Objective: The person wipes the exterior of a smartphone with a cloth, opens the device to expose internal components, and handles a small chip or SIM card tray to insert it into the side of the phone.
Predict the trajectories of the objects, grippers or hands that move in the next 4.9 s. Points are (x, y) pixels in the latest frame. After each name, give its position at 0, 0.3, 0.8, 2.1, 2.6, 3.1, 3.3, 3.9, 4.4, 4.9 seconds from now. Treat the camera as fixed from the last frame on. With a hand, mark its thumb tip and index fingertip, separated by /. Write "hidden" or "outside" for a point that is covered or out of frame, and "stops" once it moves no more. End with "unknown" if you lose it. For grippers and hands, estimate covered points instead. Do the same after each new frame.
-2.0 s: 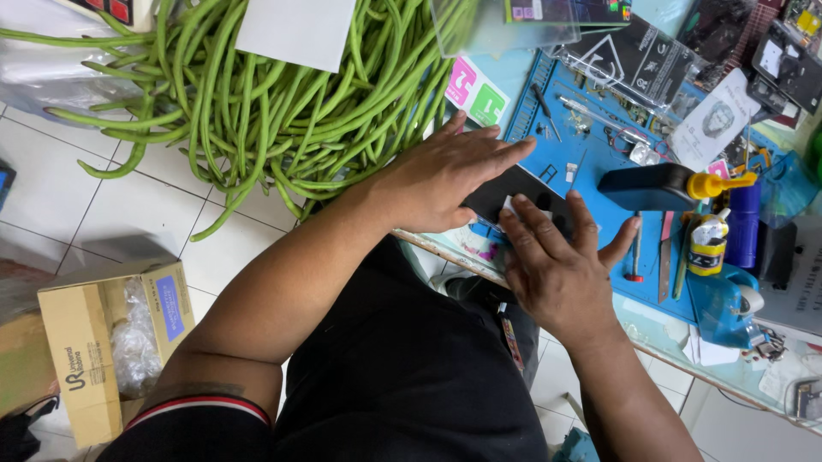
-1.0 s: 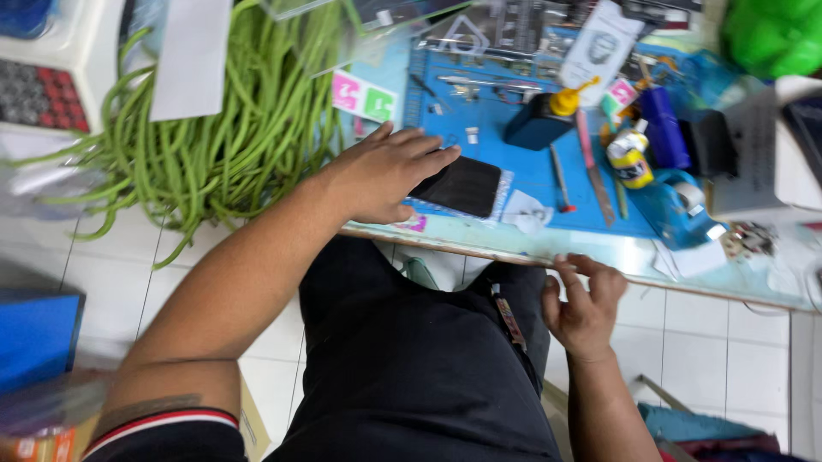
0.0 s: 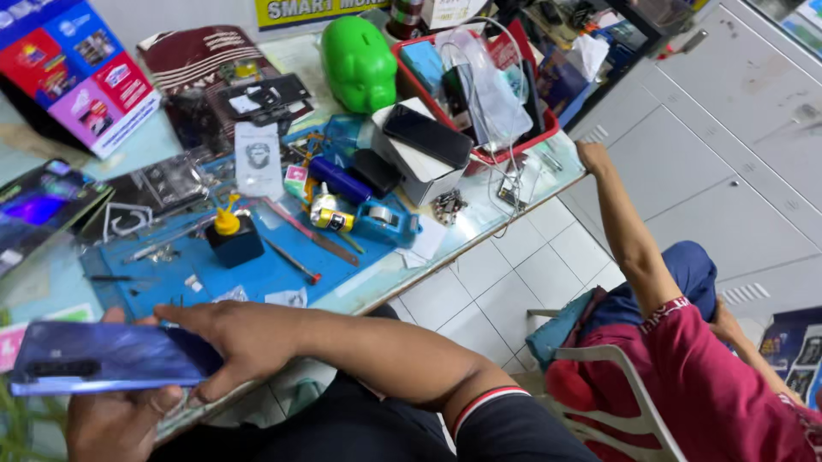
blue smartphone: (118, 358) (160, 355) (154, 345) (154, 345) (154, 345) (151, 371) (163, 343) (224, 305) (156, 313) (221, 381)
bubble wrap piece: (231, 296) (231, 296) (231, 296) (231, 296) (231, 296) (231, 296) (231, 296) (251, 311) (229, 349) (213, 350)
left hand: (177, 385)/(119, 323) (135, 436)/(118, 418) (285, 348)/(289, 323) (384, 235)/(390, 198) (416, 239)/(423, 216) (189, 391)/(178, 336) (195, 379)/(201, 317) (230, 320)/(231, 294) (161, 265)/(179, 234) (236, 327)/(248, 301)
right hand: (205, 402)/(158, 308) (231, 371)/(181, 302) (394, 250)/(393, 245) (418, 225)/(413, 228) (433, 222)/(439, 218) (462, 299)/(458, 299) (406, 317)/(403, 313) (306, 288)/(302, 253) (277, 306)/(266, 285) (302, 321)/(312, 307)

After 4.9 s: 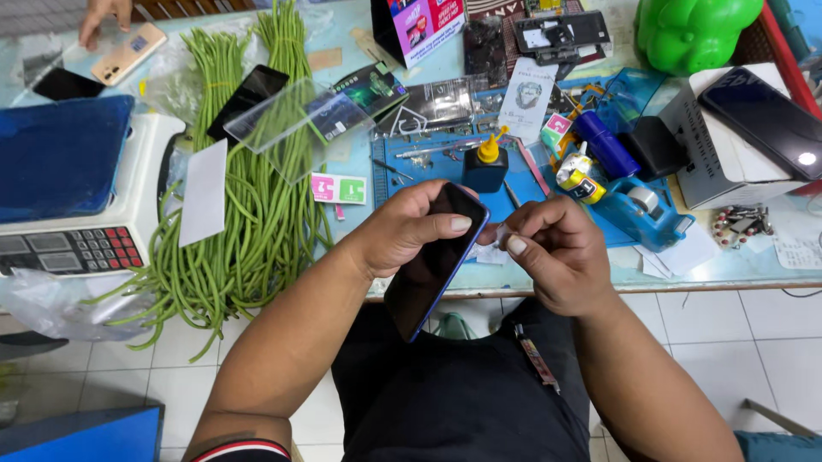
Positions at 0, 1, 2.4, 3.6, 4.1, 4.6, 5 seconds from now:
blue smartphone: (435, 262) (416, 263) (436, 288) (426, 289) (408, 250) (468, 196) (437, 221)
piece of clear tape: (500, 236) (485, 254) (461, 253) hidden hidden hidden hidden
left hand: (461, 224)/(474, 210) (463, 244)/(467, 217) (445, 247)/(465, 259) (425, 258)/(458, 270) (439, 255)/(437, 222) (468, 224)/(444, 191) (634, 234)/(670, 184)
right hand: (513, 244)/(527, 235) (501, 264)/(520, 254) (467, 263)/(489, 258) (453, 273)/(455, 255) (504, 287)/(510, 251) (704, 228)/(727, 207) (660, 230)/(662, 217)

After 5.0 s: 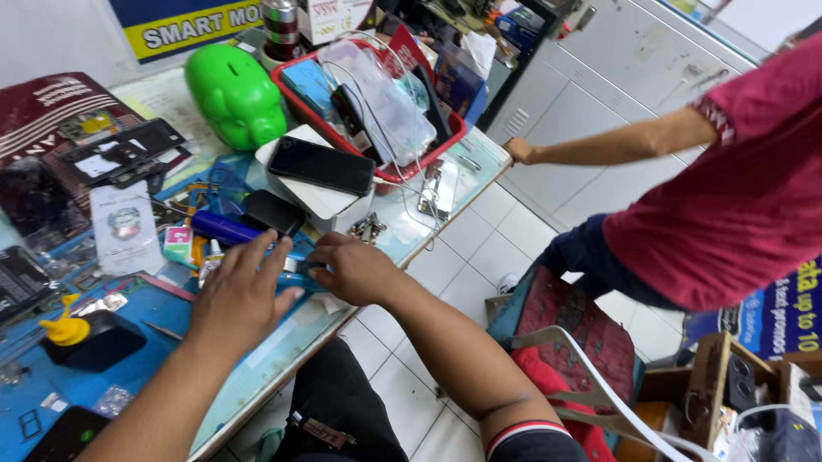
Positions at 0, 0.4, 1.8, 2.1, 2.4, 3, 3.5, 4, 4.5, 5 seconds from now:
blue smartphone: (62, 441) (62, 441) (62, 441) outside outside outside outside outside outside outside
piece of clear tape: hidden hidden hidden hidden (209, 447) outside outside outside outside outside
left hand: (293, 297)/(285, 244) (296, 288)/(296, 240) (246, 321)/(253, 283) outside outside outside outside outside outside outside
right hand: (314, 274)/(311, 261) (308, 268)/(308, 264) (373, 237)/(361, 225) (325, 336)/(323, 337) (219, 438)/(208, 432) outside/(135, 459) outside/(112, 460) outside outside outside

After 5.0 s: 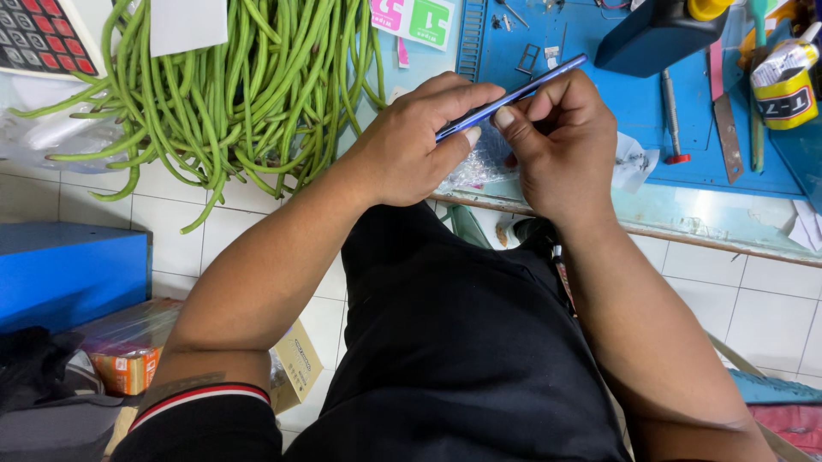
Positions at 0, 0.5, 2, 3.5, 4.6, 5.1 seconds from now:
blue smartphone: (509, 99) (501, 96) (468, 131) (468, 131) (477, 115) (482, 117)
left hand: (465, 138)/(498, 91) (468, 133)/(491, 90) (562, 225)/(593, 176) (724, 275)/(779, 249) (429, 186)/(433, 150) (430, 189)/(433, 150)
right hand: (499, 112)/(534, 118) (493, 121)/(532, 114) outside outside (475, 192)/(490, 188) (461, 194)/(482, 192)

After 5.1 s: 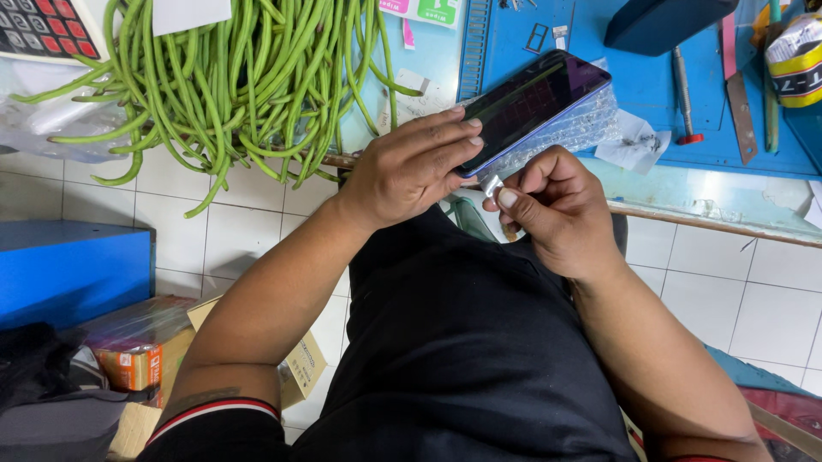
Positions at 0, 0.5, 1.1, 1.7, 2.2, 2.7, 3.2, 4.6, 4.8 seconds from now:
blue smartphone: (529, 110) (532, 117) (531, 117) (536, 117) (533, 112) (527, 100) (522, 98) (511, 130) (511, 130)
piece of clear tape: (493, 185) (486, 187) (481, 187) (480, 180) (467, 169) hidden hidden hidden hidden
left hand: (469, 184)/(479, 145) (479, 184)/(489, 165) (478, 186)/(487, 167) (475, 178)/(485, 154) (460, 167)/(478, 145) (457, 161)/(469, 121) (461, 150)/(450, 118) (531, 45)/(539, 29) (530, 43)/(535, 26)
right hand: (506, 191)/(528, 189) (498, 188)/(518, 188) (496, 188)/(514, 189) (492, 184)/(517, 186) (476, 174)/(501, 178) (496, 154)/(527, 153) (503, 114)/(508, 83) (594, 65)/(596, 53) (579, 39)/(580, 26)

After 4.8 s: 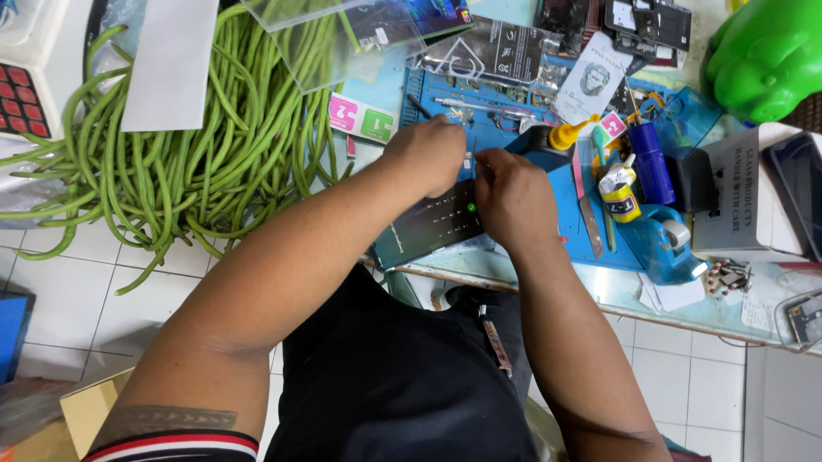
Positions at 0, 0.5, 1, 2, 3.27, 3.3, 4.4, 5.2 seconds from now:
black bottle with yellow nozzle: (545, 146) (545, 146) (545, 146) (545, 146) (583, 139) (583, 139) (561, 152) (561, 152)
SIM card tray: hidden hidden hidden (400, 189) (393, 221) (394, 222) (394, 207) (406, 206)
small white SIM card: (467, 160) hidden hidden (466, 168) (462, 163) (462, 163) (462, 163) (428, 199)
left hand: (445, 161)/(448, 148) (443, 163)/(447, 157) (436, 165)/(439, 155) (393, 197)/(386, 187) (384, 236)/(377, 226) (384, 236)/(376, 226) (392, 202)/(395, 187) (391, 195)/(405, 185)
right hand: (479, 167)/(479, 158) (472, 152)/(472, 152) (465, 153)/(472, 150) (471, 163)/(478, 164) (554, 146)/(600, 145) (554, 147)/(602, 143) (461, 179)/(466, 172) (430, 202)/(431, 188)

